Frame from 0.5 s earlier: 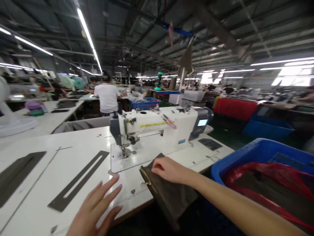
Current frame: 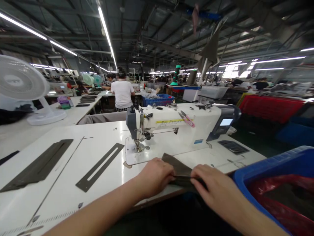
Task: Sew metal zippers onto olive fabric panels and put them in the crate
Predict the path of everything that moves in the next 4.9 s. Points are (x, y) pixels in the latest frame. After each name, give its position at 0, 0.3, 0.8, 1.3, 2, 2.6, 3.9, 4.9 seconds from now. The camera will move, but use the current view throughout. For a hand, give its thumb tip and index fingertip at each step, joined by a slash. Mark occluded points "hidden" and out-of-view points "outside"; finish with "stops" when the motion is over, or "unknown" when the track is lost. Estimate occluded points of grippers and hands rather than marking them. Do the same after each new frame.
olive fabric panel with metal zipper: (181, 174) (187, 185) (171, 179) (163, 173) (162, 171) (158, 175) (162, 174) (166, 162)
slotted olive strip: (101, 167) (101, 167) (101, 167) (101, 167) (101, 167) (119, 184) (144, 179) (143, 164)
left hand: (174, 178)/(175, 182) (162, 178)/(164, 167) (158, 194)/(154, 160) (150, 191)/(144, 157) (150, 205)/(150, 193) (112, 226)/(114, 177) (131, 165)/(139, 161) (136, 169)/(142, 159)
right hand: (193, 179)/(193, 184) (164, 152)/(162, 155) (175, 157)/(180, 160) (169, 153)/(171, 151) (149, 166)/(145, 155) (147, 170)/(141, 159) (148, 170)/(139, 159) (144, 167)/(140, 153)

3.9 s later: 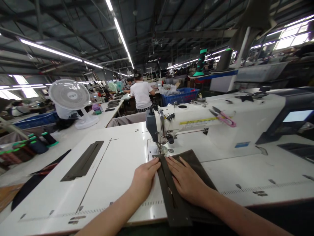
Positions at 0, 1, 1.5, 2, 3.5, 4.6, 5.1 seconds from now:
olive fabric panel with metal zipper: (191, 184) (195, 169) (194, 168) (194, 168) (187, 162) (186, 160) (185, 158)
slotted olive strip: (169, 188) (165, 171) (165, 170) (166, 170) (169, 171) (167, 168) (166, 166)
left hand: (154, 170)/(162, 166) (160, 174)/(165, 163) unknown
right hand: (173, 177)/(162, 163) (168, 173)/(163, 157) (168, 174)/(162, 157) (169, 171)/(163, 157) (174, 165)/(164, 155) (171, 163)/(162, 152) (174, 176)/(166, 167)

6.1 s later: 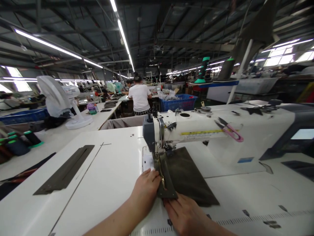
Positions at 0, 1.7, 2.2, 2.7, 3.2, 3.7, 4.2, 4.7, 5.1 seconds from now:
olive fabric panel with metal zipper: (185, 176) (180, 162) (182, 161) (182, 159) (185, 162) (185, 162) (181, 163) (183, 160) (181, 156)
slotted olive strip: (164, 175) (160, 165) (161, 162) (162, 161) (163, 162) (163, 162) (162, 165) (163, 161) (163, 158)
left hand: (158, 183)/(163, 180) (154, 172)/(158, 170) (164, 183)/(166, 178) (160, 178)/(164, 181) (158, 179)/(164, 179) (161, 182)/(163, 184) (159, 183)/(164, 179) (160, 175)/(164, 175) (159, 168)/(163, 168)

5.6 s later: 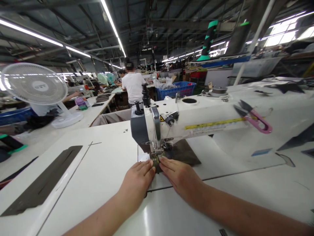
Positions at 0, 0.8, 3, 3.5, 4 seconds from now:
olive fabric panel with metal zipper: (180, 154) (180, 152) (186, 181) (196, 183) (193, 189)
slotted olive strip: (156, 161) (156, 159) (186, 166) (180, 158) (175, 159)
left hand: (153, 175)/(158, 172) (152, 167)/(156, 166) (196, 214)/(207, 206) (210, 220)/(220, 208) (154, 174)/(157, 168)
right hand: (166, 170)/(158, 165) (164, 162)/(157, 163) unknown

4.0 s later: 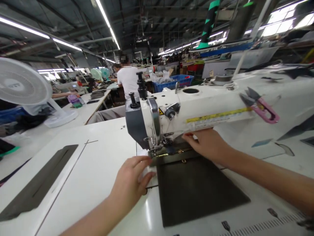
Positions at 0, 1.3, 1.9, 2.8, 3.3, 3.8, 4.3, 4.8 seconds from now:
olive fabric panel with metal zipper: (194, 184) (191, 183) (192, 184) (189, 178) (188, 176) (188, 175) (178, 187) (163, 220)
slotted olive strip: (174, 153) (181, 148) (182, 149) (183, 150) (181, 148) (179, 148) (169, 184) (176, 196)
left hand: (153, 170)/(155, 164) (150, 160)/(153, 161) (152, 165)/(154, 163) (152, 163)/(154, 162) (151, 161)/(153, 163) (150, 161)/(151, 162) (149, 196)/(158, 195) (155, 188)/(162, 180)
right hand: (185, 138)/(186, 141) (159, 169)/(158, 164) (160, 166)/(157, 159) (159, 166)/(158, 157) (160, 164)/(156, 158) (159, 162)/(155, 157) (202, 216)/(183, 208) (186, 211)/(188, 226)

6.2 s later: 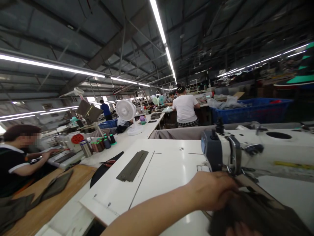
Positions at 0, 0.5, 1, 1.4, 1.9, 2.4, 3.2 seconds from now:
olive fabric panel with metal zipper: (255, 213) (265, 212) outside outside outside outside outside
slotted olive strip: (255, 189) (252, 195) outside (237, 227) (237, 227) (239, 228) outside
left hand: (235, 195)/(238, 192) (230, 194)/(235, 196) (227, 215)/(237, 207) (224, 214)/(234, 211) (223, 214)/(232, 210) (215, 197)/(227, 192) (224, 202)/(233, 202)

